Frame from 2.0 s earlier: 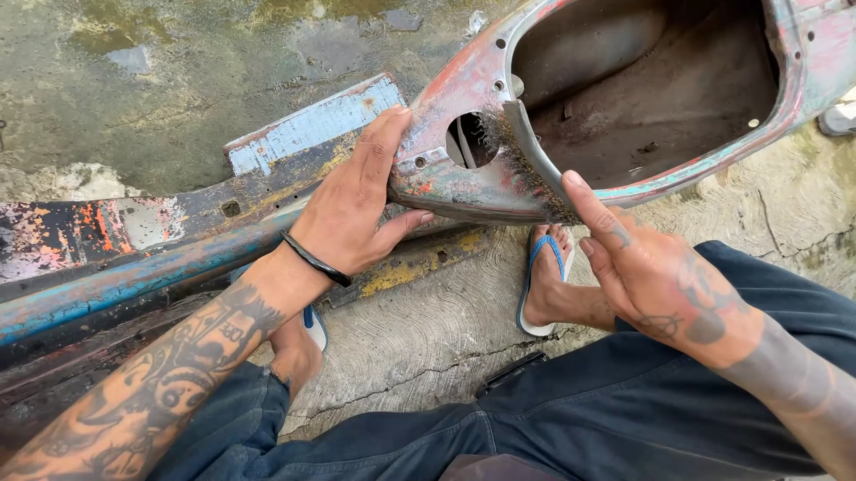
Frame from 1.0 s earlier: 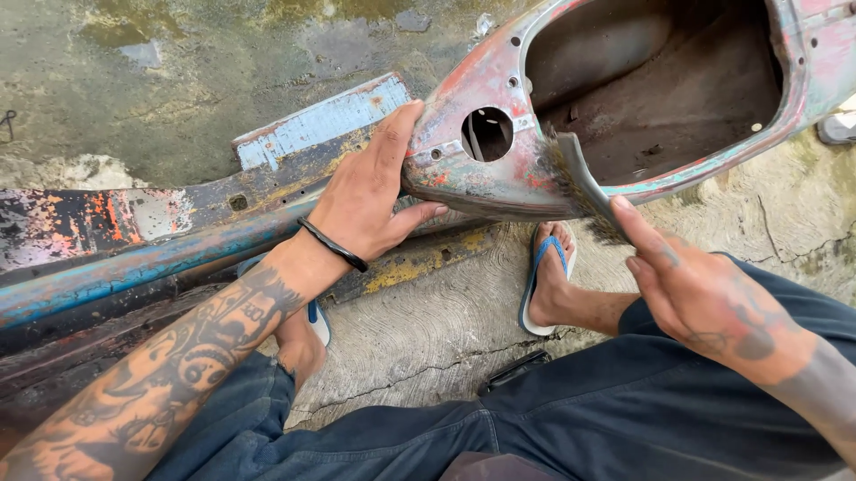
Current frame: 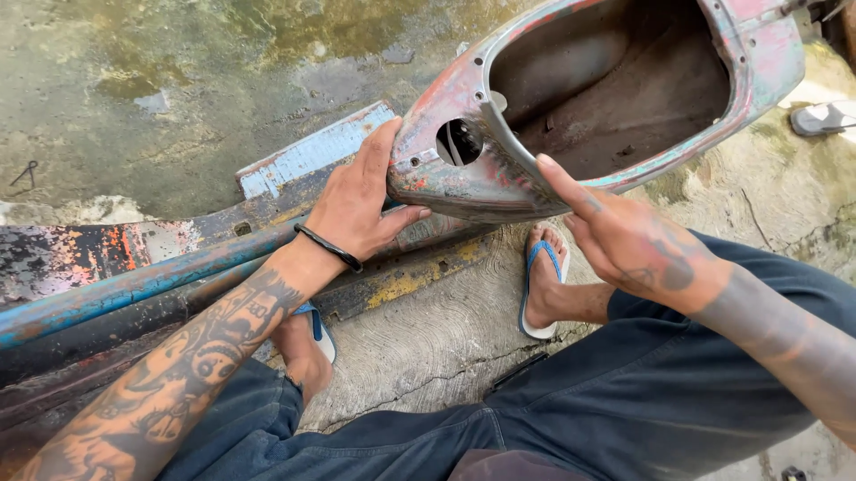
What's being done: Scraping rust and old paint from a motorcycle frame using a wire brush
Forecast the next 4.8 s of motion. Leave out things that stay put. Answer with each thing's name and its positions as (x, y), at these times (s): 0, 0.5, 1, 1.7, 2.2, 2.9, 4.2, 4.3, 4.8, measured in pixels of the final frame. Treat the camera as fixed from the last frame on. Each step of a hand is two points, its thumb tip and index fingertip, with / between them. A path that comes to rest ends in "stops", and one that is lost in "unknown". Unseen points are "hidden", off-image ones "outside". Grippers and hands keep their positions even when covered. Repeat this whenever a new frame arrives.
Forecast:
wire brush with grey back and red handle: (511, 150) (511, 151) (522, 168) (518, 169) (506, 148) (541, 181) (512, 150) (536, 172) (540, 174)
right hand: (578, 227)/(544, 161) (569, 229)/(539, 159) (582, 246)/(552, 175) (579, 246)/(553, 179) (569, 228)/(539, 159) (602, 254)/(576, 191) (575, 225)/(543, 154) (597, 249)/(565, 177) (595, 249)/(567, 179)

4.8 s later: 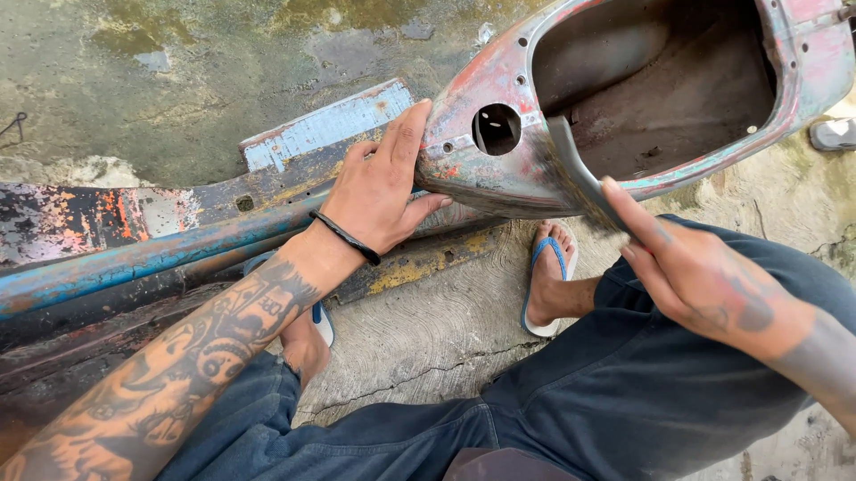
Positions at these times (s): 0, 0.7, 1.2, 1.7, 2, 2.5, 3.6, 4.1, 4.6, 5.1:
wire brush with grey back and red handle: (578, 171) (569, 140) (564, 134) (537, 137) (553, 160) (549, 151) (548, 141) (558, 149) (564, 154) (569, 172)
right hand: (630, 255)/(607, 178) (625, 225)/(600, 149) (615, 220)/(593, 142) (619, 338)/(580, 150) (605, 329)/(595, 188) (617, 341)/(589, 175) (600, 238)/(581, 164) (612, 236)/(590, 165) (619, 250)/(599, 172) (620, 262)/(604, 190)

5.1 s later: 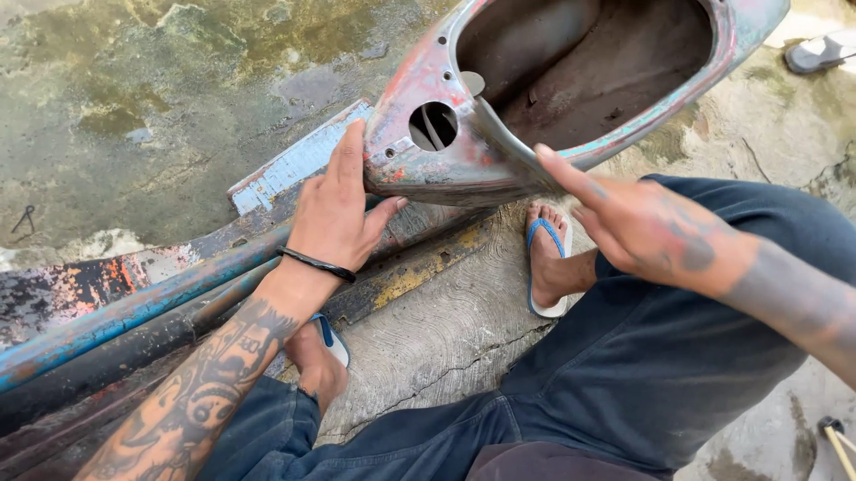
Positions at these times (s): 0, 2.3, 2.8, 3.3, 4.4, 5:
wire brush with grey back and red handle: (510, 144) (526, 147) (507, 118) (488, 107) (501, 113) (527, 154)
left hand: (401, 199)/(359, 122) (430, 186)/(380, 111) (424, 189)/(374, 114) (422, 189)/(374, 116) (414, 194)/(371, 118) (410, 195)/(368, 120)
right hand: (579, 220)/(544, 154) (577, 212)/(592, 193) (567, 188)/(532, 121) (548, 181)/(513, 104) (576, 186)/(533, 113) (600, 226)/(561, 156)

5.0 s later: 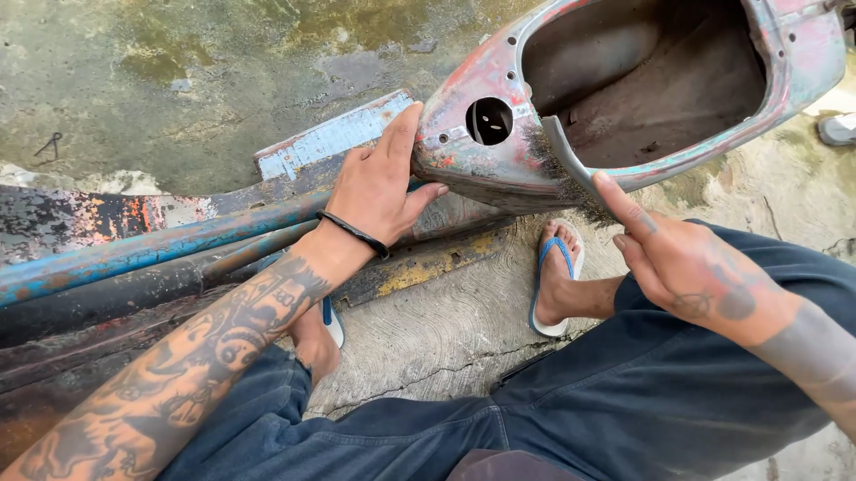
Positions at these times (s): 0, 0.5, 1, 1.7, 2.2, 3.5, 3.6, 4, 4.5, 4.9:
wire brush with grey back and red handle: (568, 166) (562, 160) (544, 147) (580, 155) (589, 163) (587, 177) (566, 150) (559, 153) (548, 148) (553, 154)
right hand: (628, 248)/(602, 173) (627, 240)/(596, 167) (609, 231)/(577, 156) (641, 229)/(611, 160) (640, 240)/(622, 169) (633, 257)/(615, 185) (617, 234)/(597, 160) (616, 235)/(589, 162) (606, 230)/(580, 159) (607, 233)/(584, 163)

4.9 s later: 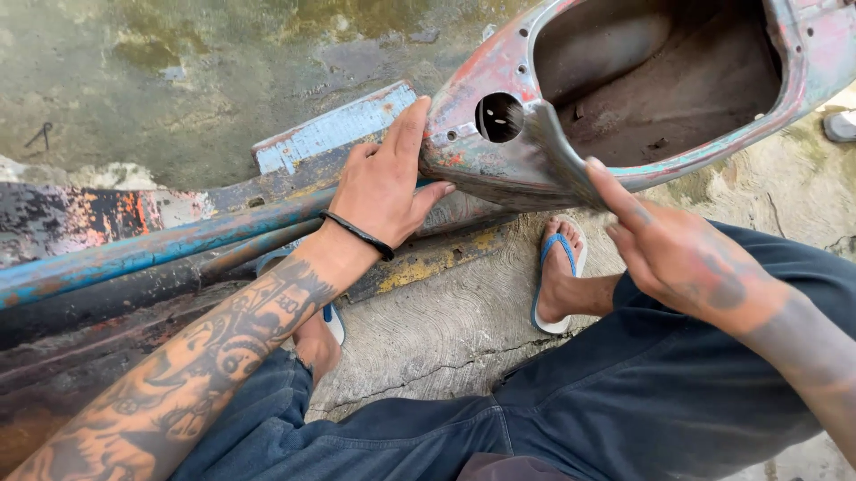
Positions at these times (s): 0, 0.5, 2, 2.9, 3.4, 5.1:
wire brush with grey back and red handle: (562, 152) (541, 124) (588, 169) (587, 169) (579, 159) hidden
left hand: (450, 186)/(426, 99) (449, 188)/(426, 101) (448, 188)/(425, 101) (448, 188)/(425, 100) (447, 189)/(426, 103) (465, 192)/(445, 93)
right hand: (617, 235)/(594, 162) (601, 205)/(575, 128) (643, 248)/(621, 173) (648, 247)/(624, 172) (642, 237)/(609, 165) unknown

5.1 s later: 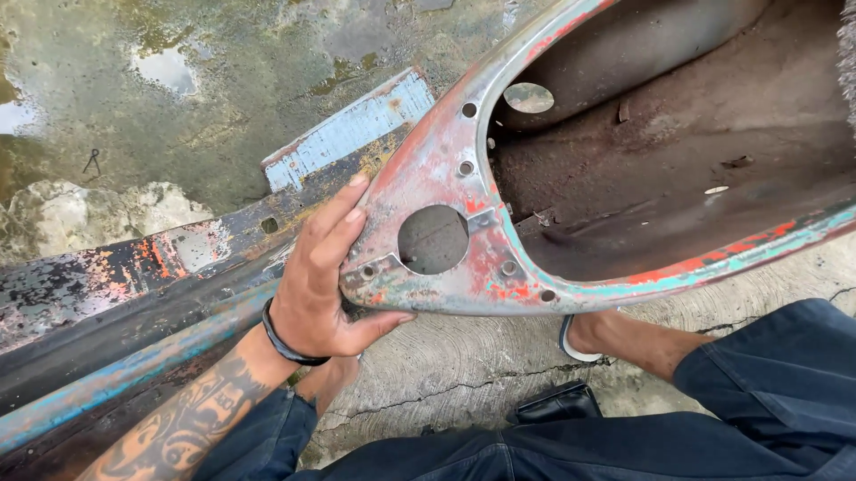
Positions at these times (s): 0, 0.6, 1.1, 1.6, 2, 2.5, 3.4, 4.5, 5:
wire brush with grey back and red handle: hidden hidden outside outside (843, 90) (816, 95) (811, 101) (523, 266) (476, 250)
left hand: (408, 320)/(362, 219) (410, 317)/(363, 223) (479, 346)/(497, 282) (495, 352)/(497, 297) (514, 337)/(497, 297) (509, 337)/(492, 293) (488, 349)/(528, 321) (342, 290)/(313, 215) (324, 289)/(303, 258)

